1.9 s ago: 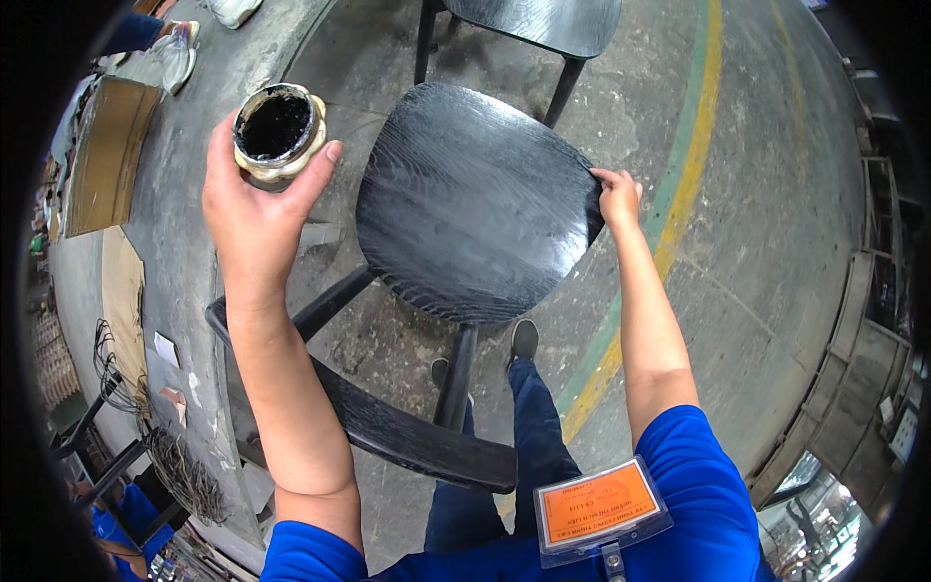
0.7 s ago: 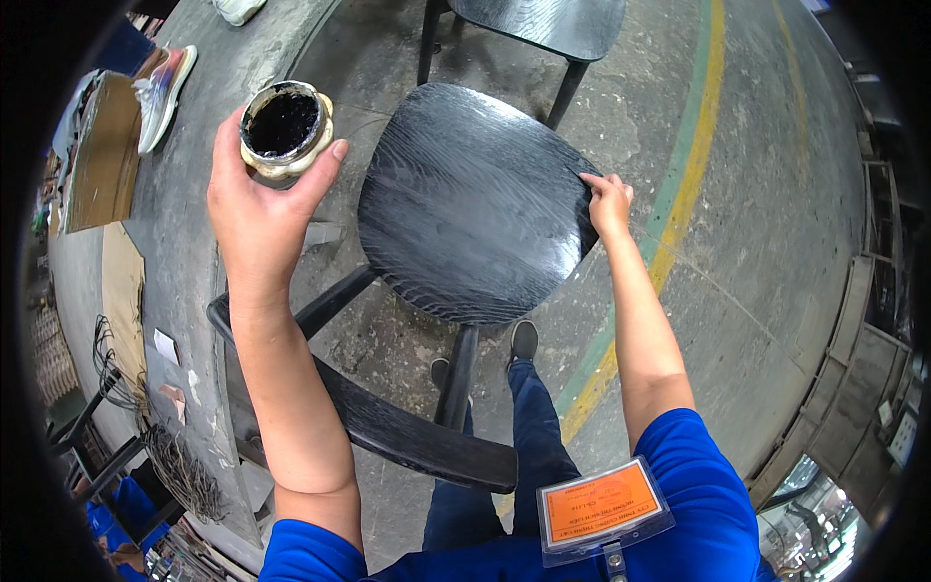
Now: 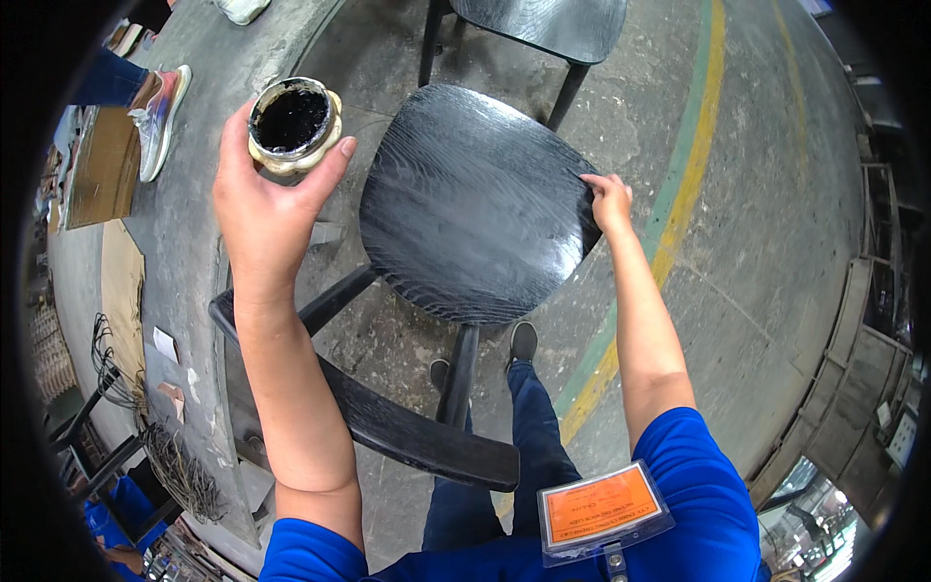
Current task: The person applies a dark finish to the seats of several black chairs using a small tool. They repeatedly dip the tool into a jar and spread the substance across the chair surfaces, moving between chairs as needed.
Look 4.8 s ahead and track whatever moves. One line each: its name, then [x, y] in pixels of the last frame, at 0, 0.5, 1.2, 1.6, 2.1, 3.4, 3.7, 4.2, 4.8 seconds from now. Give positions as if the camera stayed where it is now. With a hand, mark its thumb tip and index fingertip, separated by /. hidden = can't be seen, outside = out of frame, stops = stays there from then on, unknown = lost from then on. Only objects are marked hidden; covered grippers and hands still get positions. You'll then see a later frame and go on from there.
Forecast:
small jar of black finish: [294, 127] [293, 125] [290, 124] [292, 125] [292, 125] [301, 131] [304, 120] [299, 118] [317, 123]
thin applicator tool: [592, 183] [591, 194] [612, 201] [609, 199] [600, 202] [548, 192] [534, 178] [517, 151] [582, 357]
right hand: [594, 191]/[579, 182] [595, 199]/[581, 190] [614, 208]/[602, 195] [611, 204]/[600, 191] [602, 206]/[590, 195] [552, 200]/[537, 185] [537, 185]/[523, 173] [518, 157]/[506, 146] [577, 359]/[568, 343]

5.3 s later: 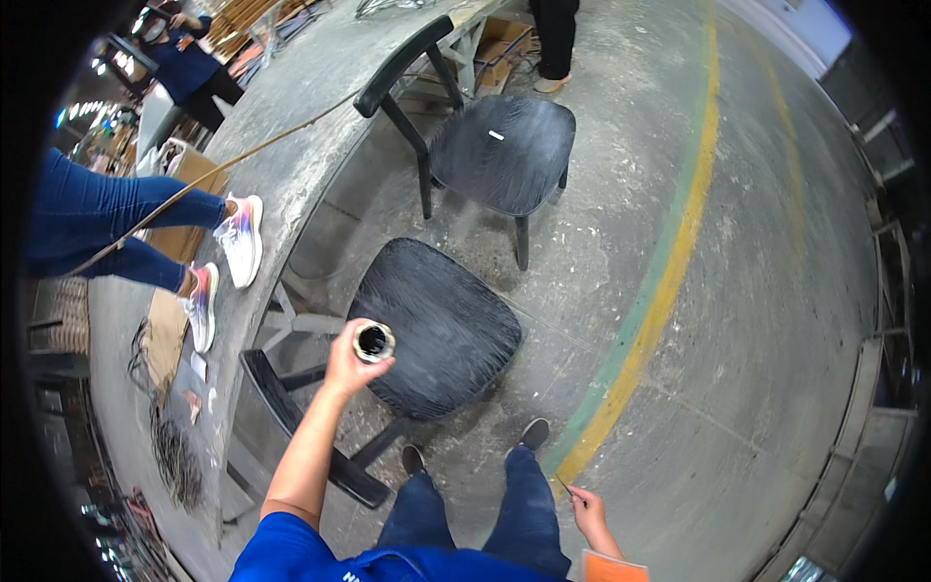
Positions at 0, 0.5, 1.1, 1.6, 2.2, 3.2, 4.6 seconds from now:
small jar of black finish: [372, 342] [592, 415] [617, 297] [552, 246] [369, 91] [407, 78] [420, 69]
thin applicator tool: [572, 492] [638, 432] [665, 307] [642, 219] [625, 202] [610, 208] [548, 149]
left hand: [393, 358]/[373, 323] [592, 439]/[597, 395] [630, 315]/[607, 281] [574, 247]/[537, 240] [391, 96]/[361, 86] [425, 83]/[393, 79] [440, 75]/[408, 69]
right hand: [572, 494]/[565, 485] [643, 440]/[636, 431] [667, 310]/[656, 309] [645, 221]/[633, 222] [626, 201]/[623, 205] [613, 210]/[606, 208] [550, 151]/[538, 149]

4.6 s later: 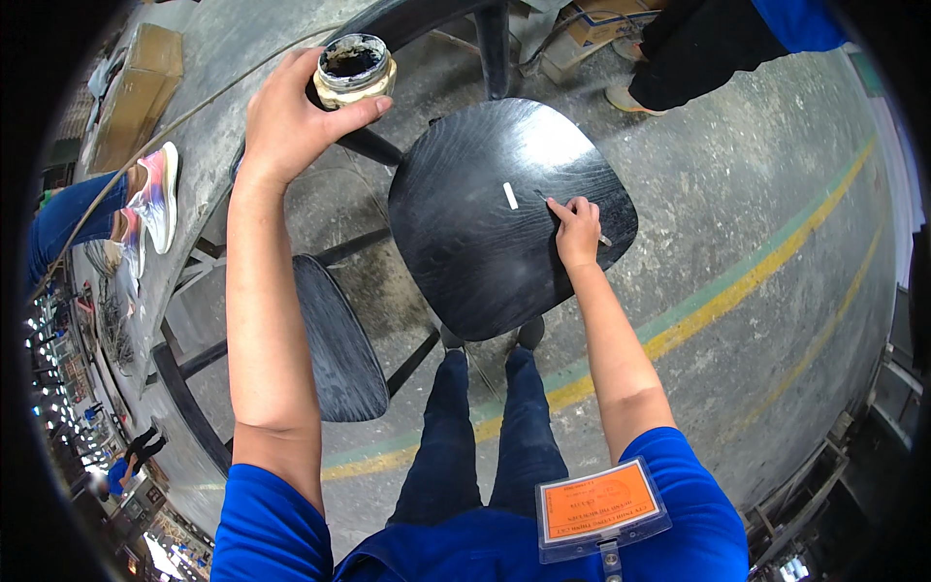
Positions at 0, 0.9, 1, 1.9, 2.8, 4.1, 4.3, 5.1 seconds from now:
thin applicator tool: [561, 211] [571, 212] [572, 212] [570, 207] [567, 221] [581, 218] stops
right hand: [562, 216]/[548, 203] [569, 210]/[553, 204] [567, 211]/[551, 205] [571, 207]/[555, 201] [563, 219]/[550, 215] [578, 217]/[566, 206] stops

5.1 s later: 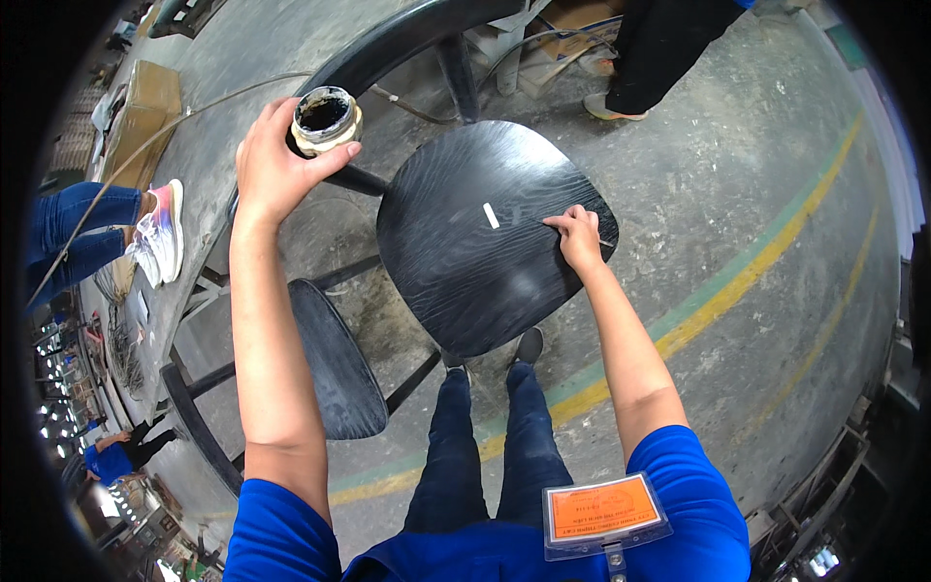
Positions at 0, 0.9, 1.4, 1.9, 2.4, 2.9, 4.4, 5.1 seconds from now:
thin applicator tool: [564, 227] [575, 212] [576, 209] [573, 211] [571, 212] [577, 215] [594, 195] [598, 188]
right hand: [561, 225]/[548, 218] [571, 213]/[559, 202] [571, 211]/[559, 204] [569, 210]/[556, 205] [569, 211]/[556, 206] [575, 214]/[562, 209] [592, 200]/[582, 189] [601, 195]/[586, 183]

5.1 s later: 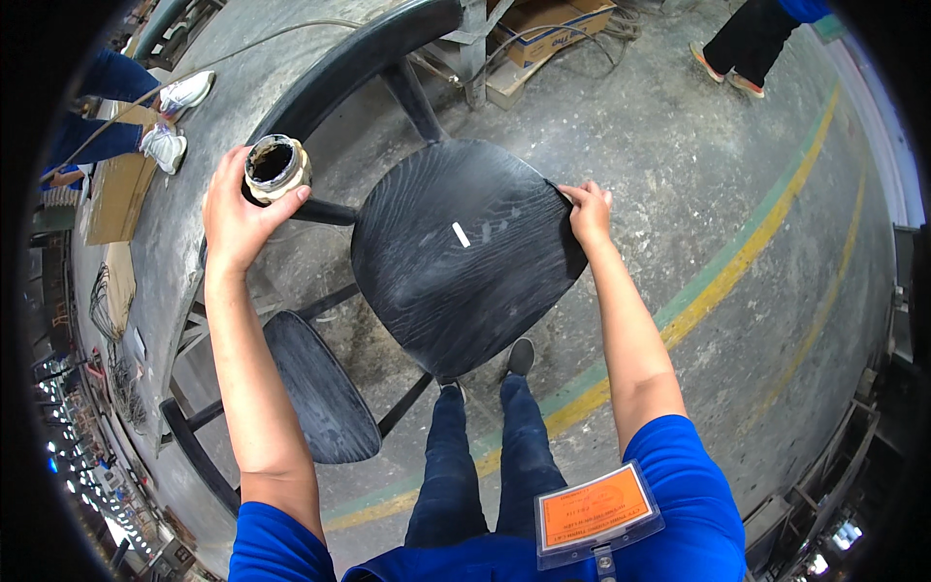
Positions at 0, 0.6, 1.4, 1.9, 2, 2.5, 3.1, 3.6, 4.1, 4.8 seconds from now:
thin applicator tool: [570, 195] [571, 196] [571, 198] [571, 199] [569, 201] [569, 203] [570, 207] [569, 215] [567, 216] [570, 224]
right hand: [574, 202]/[558, 191] [574, 203]/[557, 192] [573, 204]/[556, 194] [574, 203]/[557, 194] [572, 208]/[556, 199] [574, 209]/[556, 198] [572, 213]/[556, 204] [570, 219]/[554, 208] [568, 220]/[551, 211] [571, 224]/[555, 216]

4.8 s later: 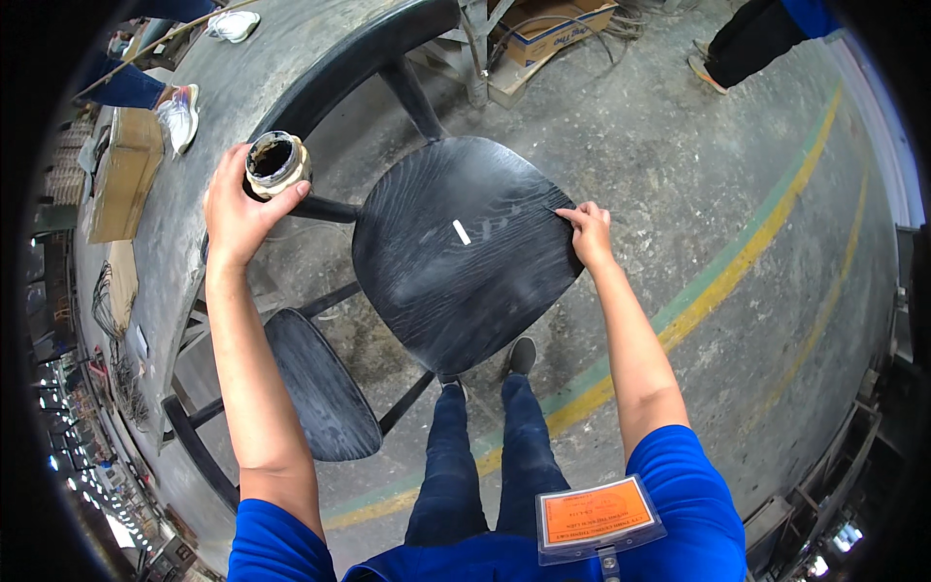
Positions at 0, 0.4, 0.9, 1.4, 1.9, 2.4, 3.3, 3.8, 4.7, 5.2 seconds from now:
small jar of black finish: [276, 163] [275, 158] [287, 151] [301, 148] [307, 145] [299, 146] [324, 235] [311, 168] stops
thin applicator tool: [572, 218] [563, 221] [541, 221] [577, 263] [606, 301] [628, 332] [634, 267] [535, 269] [532, 259] [537, 255]
black wooden chair: [463, 244] [463, 244] [463, 244] [463, 244] [463, 244] [463, 244] [492, 238] stops
small white tape strip: [461, 231] [461, 231] [461, 231] [464, 221] [541, 294] [599, 352] hidden hidden hidden hidden
left hand: [301, 180]/[261, 145] [299, 179]/[260, 141] [313, 177]/[266, 136] [330, 178]/[275, 133] [328, 176]/[275, 136] [322, 175]/[276, 132] [349, 262]/[307, 217] [340, 192]/[306, 147] stops
right hand: [573, 218]/[556, 210] [566, 223]/[551, 215] [524, 229]/[522, 213] [473, 221]/[471, 217] [472, 228]/[474, 224] [606, 341]/[609, 343] [606, 242]/[624, 241] [537, 277]/[531, 260] [536, 265]/[521, 251] [543, 256]/[523, 249]

